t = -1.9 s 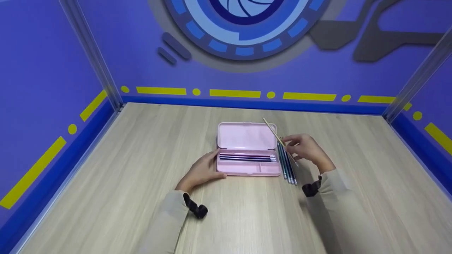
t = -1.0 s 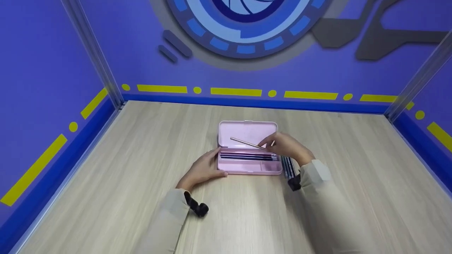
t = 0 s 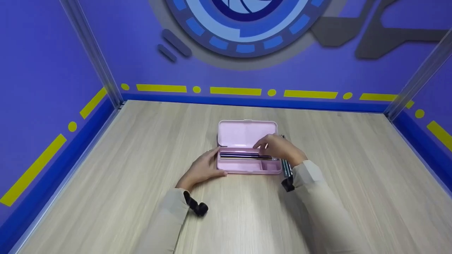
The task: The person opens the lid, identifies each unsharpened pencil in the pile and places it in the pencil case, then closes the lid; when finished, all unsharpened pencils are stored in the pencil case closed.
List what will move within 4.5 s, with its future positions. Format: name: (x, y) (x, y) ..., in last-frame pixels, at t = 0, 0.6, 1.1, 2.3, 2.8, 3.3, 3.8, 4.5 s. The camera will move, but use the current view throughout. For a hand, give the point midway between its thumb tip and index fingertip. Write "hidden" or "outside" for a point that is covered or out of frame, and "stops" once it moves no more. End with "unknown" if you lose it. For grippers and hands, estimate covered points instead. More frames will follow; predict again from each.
right hand: (261, 154) (277, 151) (291, 152) (293, 160) stops

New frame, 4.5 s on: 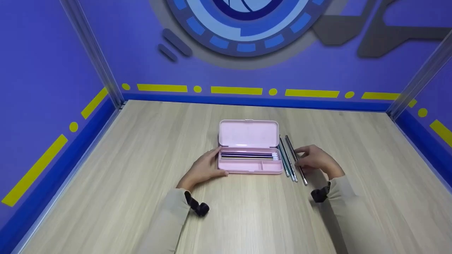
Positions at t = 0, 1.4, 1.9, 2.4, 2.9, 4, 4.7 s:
dark blue pencil: (297, 160) (268, 143) (253, 148) (250, 152) stops
right hand: (297, 160) (274, 147) (262, 150) (256, 153) (257, 155) (293, 153) (277, 132)

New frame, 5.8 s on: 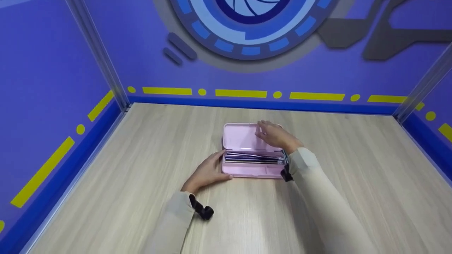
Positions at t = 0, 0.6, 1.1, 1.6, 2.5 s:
pink pencil case: (254, 151) (254, 151) (254, 154) (254, 158) (253, 163)
right hand: (259, 130) (261, 133) (264, 139) (266, 148) (262, 169)

